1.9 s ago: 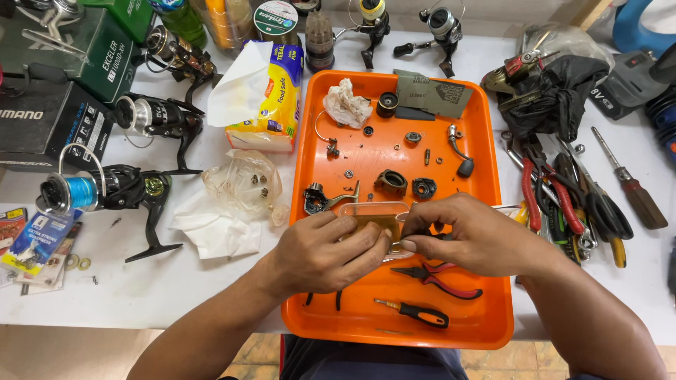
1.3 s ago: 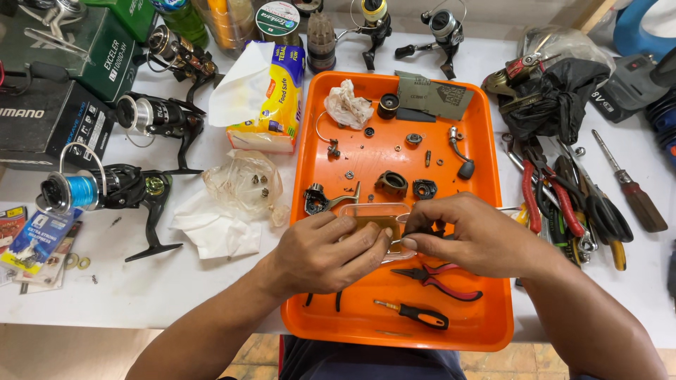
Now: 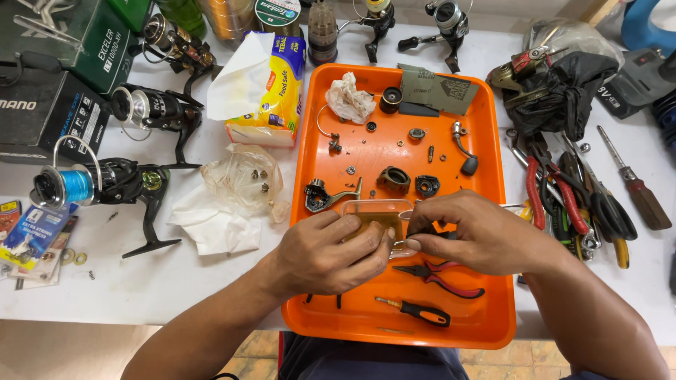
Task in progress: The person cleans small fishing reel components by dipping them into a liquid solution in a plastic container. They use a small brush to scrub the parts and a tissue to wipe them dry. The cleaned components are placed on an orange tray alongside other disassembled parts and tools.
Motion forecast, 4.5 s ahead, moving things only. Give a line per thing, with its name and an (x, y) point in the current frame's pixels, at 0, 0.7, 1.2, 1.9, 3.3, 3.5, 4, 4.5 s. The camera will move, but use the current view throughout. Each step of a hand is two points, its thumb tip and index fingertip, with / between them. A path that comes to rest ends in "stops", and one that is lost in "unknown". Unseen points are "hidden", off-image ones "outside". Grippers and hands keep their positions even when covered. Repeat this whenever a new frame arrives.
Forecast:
metal tweezers: (435, 232) (437, 233) (439, 231) (439, 231) (435, 218) (436, 225) (437, 217) (436, 223)
small metal reel bearing: (391, 244) (394, 247) (391, 245) (393, 244) (384, 226) (391, 234) (384, 227) (389, 231)
left hand: (389, 248)/(387, 243) (392, 252)/(388, 244) (388, 250)/(384, 242) (388, 246)/(390, 238) (383, 228)/(388, 230) (392, 237)/(397, 236) (384, 230)/(387, 235) (388, 234)/(392, 234)
right hand: (407, 240)/(414, 249) (403, 243)/(407, 253) (411, 238)/(418, 245) (400, 242)/(407, 245) (408, 221)/(402, 225) (404, 234)/(399, 234) (411, 224)/(409, 225) (402, 233)/(397, 236)

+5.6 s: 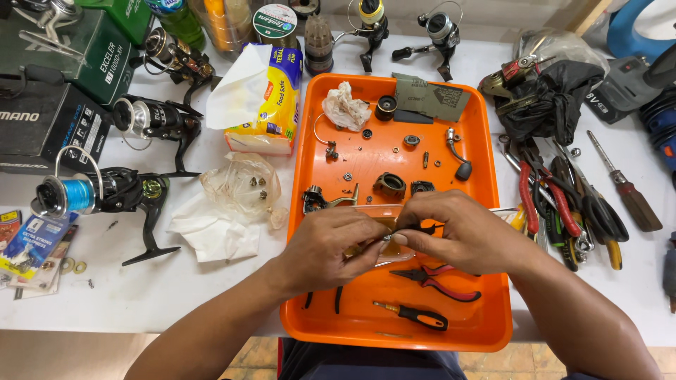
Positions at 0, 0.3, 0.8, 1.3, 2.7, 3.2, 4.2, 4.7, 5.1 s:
right hand: (398, 234)/(394, 237) (395, 232)/(392, 236) (397, 236)/(396, 242) (400, 239)/(395, 245) (398, 234)/(395, 240) (404, 235)/(397, 237) (399, 236)/(399, 236) (402, 237)/(404, 234) (407, 231)/(410, 228)

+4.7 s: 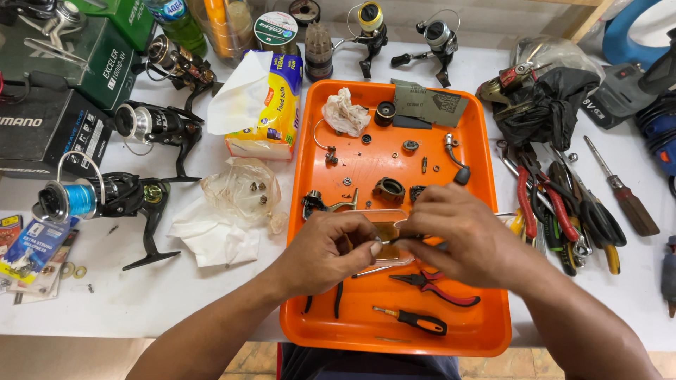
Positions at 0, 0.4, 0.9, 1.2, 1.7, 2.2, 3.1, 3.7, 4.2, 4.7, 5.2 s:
metal tweezers: (431, 233) (431, 228) (431, 231) (429, 226) (434, 219) (427, 229) (429, 221) stops
left hand: (375, 247)/(376, 248) (375, 244)/(377, 243) (382, 245)/(385, 243) (378, 244)/(377, 244) (378, 247)/(385, 214) (386, 238)/(382, 238) (378, 233)/(379, 234) (380, 238)/(379, 237) (372, 241)/(376, 236) (373, 242)/(376, 237) (378, 247)/(378, 242)
right hand: (401, 242)/(404, 239) (407, 236)/(410, 233) (397, 239)/(401, 238) (401, 232)/(404, 230) (416, 218)/(416, 220) (391, 238)/(391, 238) (392, 229)/(392, 227) (389, 236)/(392, 236) (400, 228)/(402, 229) (390, 236)/(394, 235) (398, 233)/(402, 231)

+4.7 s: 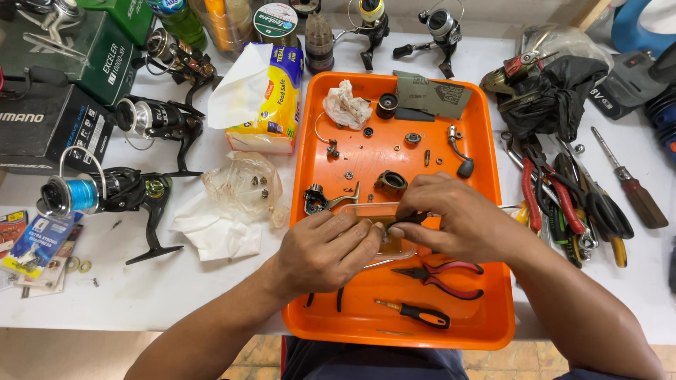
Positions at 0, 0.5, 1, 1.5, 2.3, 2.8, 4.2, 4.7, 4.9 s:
right hand: (392, 229)/(397, 227) (400, 225)/(404, 224) (397, 226)/(400, 226) (404, 222)/(408, 222) (403, 221)/(408, 220) (394, 230)/(403, 228) (408, 219)/(413, 221) (395, 231)/(404, 232) (399, 225)/(409, 229)

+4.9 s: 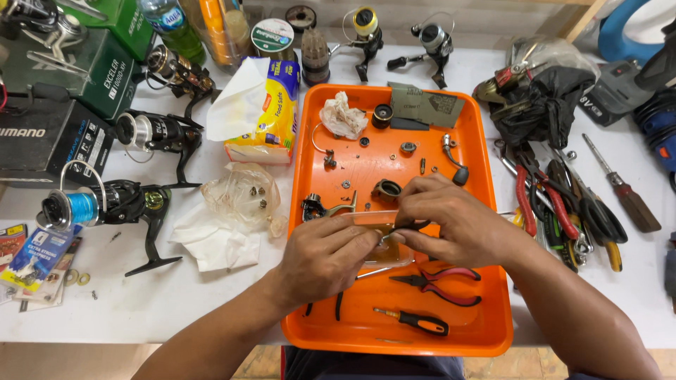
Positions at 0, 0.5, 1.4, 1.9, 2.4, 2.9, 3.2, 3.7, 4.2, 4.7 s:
small metal reel bearing: (379, 239) (381, 245) (361, 224) (364, 231) (364, 233) (367, 237) (377, 244) stops
left hand: (380, 239)/(382, 240) (373, 248)/(378, 247) (360, 230)/(358, 223) (362, 238)/(369, 236) (362, 235)/(364, 236) (369, 241)/(368, 255) (375, 245)/(374, 253) (372, 244)/(377, 238) (375, 240)/(377, 251) (374, 244)/(373, 255)
right hand: (395, 234)/(405, 238) (399, 239)/(403, 239) (441, 224)/(435, 219) (419, 219)/(425, 237) (405, 230)/(402, 235) (401, 228)/(407, 231) (390, 240)/(399, 238) (405, 227)/(407, 230) (401, 231)/(403, 229) (407, 227)/(411, 225)

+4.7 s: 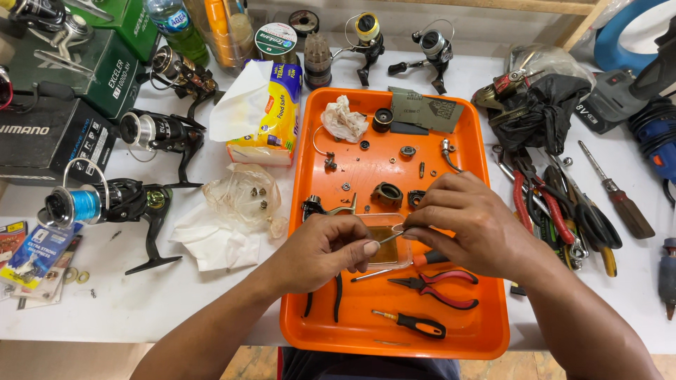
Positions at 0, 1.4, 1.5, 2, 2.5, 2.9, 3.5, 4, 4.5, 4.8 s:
left hand: (375, 246)/(373, 257) (387, 248)/(388, 245) (386, 250)/(388, 248) (379, 246)/(379, 246) (379, 243)/(382, 244) (373, 244)/(382, 242) (380, 244)/(381, 243) stops
right hand: (407, 229)/(411, 227) (392, 241)/(403, 238) (391, 244)/(405, 240) (388, 245)/(391, 248) (392, 240)/(393, 241) (390, 243)/(393, 242) (408, 231)/(406, 230) (396, 239)/(400, 237) (399, 242)/(405, 239) (399, 239)/(406, 238)

